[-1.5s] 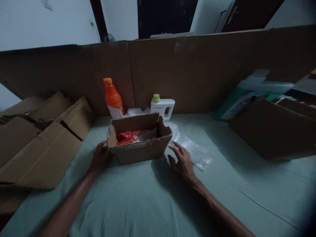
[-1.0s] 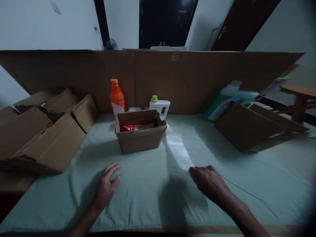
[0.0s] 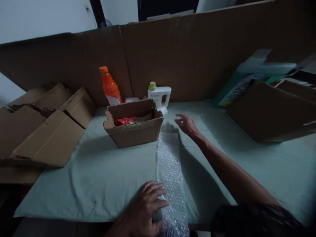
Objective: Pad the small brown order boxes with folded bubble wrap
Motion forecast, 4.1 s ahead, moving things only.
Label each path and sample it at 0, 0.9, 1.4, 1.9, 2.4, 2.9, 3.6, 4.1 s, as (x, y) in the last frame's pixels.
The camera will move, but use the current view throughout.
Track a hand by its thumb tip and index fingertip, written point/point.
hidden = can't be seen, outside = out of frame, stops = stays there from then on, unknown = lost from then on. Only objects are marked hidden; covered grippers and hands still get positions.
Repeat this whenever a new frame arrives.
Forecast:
long bubble wrap strip: (170, 181) (164, 188) (164, 188) (164, 188) (163, 180) (157, 177) (156, 176) (154, 182)
left hand: (165, 224)/(170, 206) (118, 141)/(114, 131) (132, 234)/(152, 219) (152, 210)/(156, 191) (158, 214)/(159, 193) (152, 198)/(155, 188) (149, 191)/(150, 181) (148, 191)/(149, 179)
right hand: (174, 121)/(173, 116) (161, 135)/(159, 127) outside/(181, 216) (186, 217)/(185, 202) (179, 217)/(172, 214) (178, 212)/(175, 204) (170, 199)/(166, 189) (167, 198)/(163, 184)

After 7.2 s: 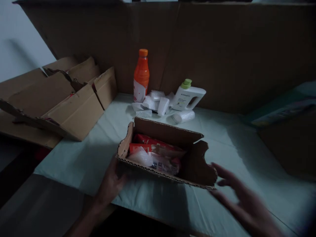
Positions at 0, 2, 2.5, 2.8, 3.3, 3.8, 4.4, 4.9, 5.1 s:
small brown box with red packets: (165, 157) outside outside outside hidden hidden hidden hidden hidden
curled bubble wrap piece: (163, 107) (163, 107) (163, 107) (163, 107) (163, 107) (163, 107) (174, 109) stops
right hand: (212, 184)/(211, 166) outside outside unknown

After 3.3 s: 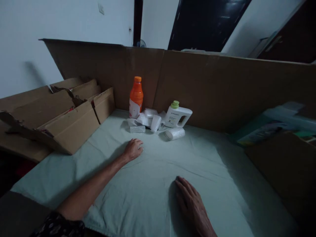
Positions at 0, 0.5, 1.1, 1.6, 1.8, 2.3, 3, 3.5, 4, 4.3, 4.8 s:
black smartphone: hidden hidden (144, 123) (144, 123) (144, 123) (140, 122) (138, 131) (134, 129) (135, 134) (134, 134) (143, 144)
curled bubble wrap piece: (156, 123) (156, 123) (163, 126) (160, 128) stops
left hand: (142, 148)/(145, 146) (140, 146)/(143, 144) (139, 146)/(142, 145) (139, 145)/(142, 145) (139, 146)/(142, 145) (139, 145)/(143, 144) (138, 145)/(142, 139) (135, 142)/(134, 132) (134, 136)/(137, 135) (135, 134)/(136, 138) (138, 139)/(142, 145)
right hand: (179, 193)/(174, 182) (156, 137)/(155, 131) (163, 140)/(162, 135) (148, 129)/(143, 127) (150, 122)/(145, 117) (149, 125)/(145, 123) (146, 130)/(148, 133) (144, 135)/(144, 132) (146, 146)/(149, 138) (145, 146)/(148, 138) (151, 143)/(149, 141)

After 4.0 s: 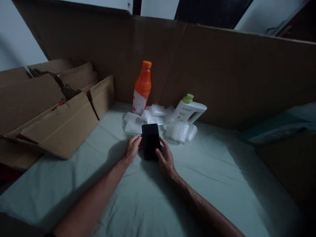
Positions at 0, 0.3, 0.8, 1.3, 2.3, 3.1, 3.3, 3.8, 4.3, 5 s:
black smartphone: (151, 141) (152, 142) (164, 158) (149, 135) (146, 135) (156, 146) (163, 153) (147, 129) stops
left hand: (142, 135)/(143, 134) (143, 134)/(143, 138) (147, 139)/(151, 146) unknown
right hand: (156, 148)/(158, 137) (156, 149)/(157, 138) (164, 146)/(160, 142) (158, 141)/(155, 138) (152, 145)/(150, 140) (165, 158)/(162, 158) (170, 163)/(167, 164) (154, 137)/(155, 134) (151, 131)/(147, 129) (162, 127)/(158, 130)

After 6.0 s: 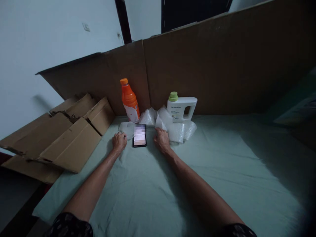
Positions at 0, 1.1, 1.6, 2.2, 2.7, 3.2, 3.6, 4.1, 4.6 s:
small brown box with clear snack bag: (72, 145) (72, 145) (72, 145) (72, 145) (72, 145) (72, 145) (72, 145) (75, 145) (91, 155)
curled bubble wrap piece: (176, 132) (176, 132) (176, 132) (176, 132) (181, 130) (164, 101) (156, 116) (153, 111) (153, 111)
rolled bubble wrap piece: (190, 131) (190, 131) (190, 131) (190, 131) (193, 129) (167, 95) (159, 119) (144, 115) (144, 115)
folded bubble wrap piece: (126, 129) (150, 113) (145, 109) (148, 107) (134, 113) stops
left hand: (125, 137)/(127, 138) (149, 116)/(150, 117) (154, 118)/(153, 109) (148, 119)/(148, 115) (195, 140)/(189, 127) (161, 106)/(164, 90) (157, 120)/(153, 114) (98, 130)/(94, 116) (53, 176)/(58, 178)
right hand: (156, 136)/(154, 130) (148, 138)/(148, 139) (146, 141)/(148, 141) (144, 142)/(147, 144) unknown

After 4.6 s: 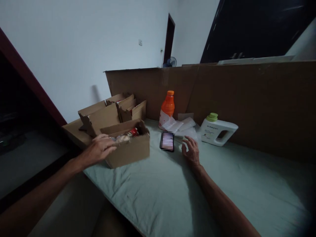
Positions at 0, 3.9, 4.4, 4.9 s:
small brown box with clear snack bag: (126, 144) (152, 170) (213, 169) (197, 157)
left hand: (115, 146)/(115, 149) (129, 182)/(125, 168) (177, 176)/(174, 155) (168, 164)/(162, 150)

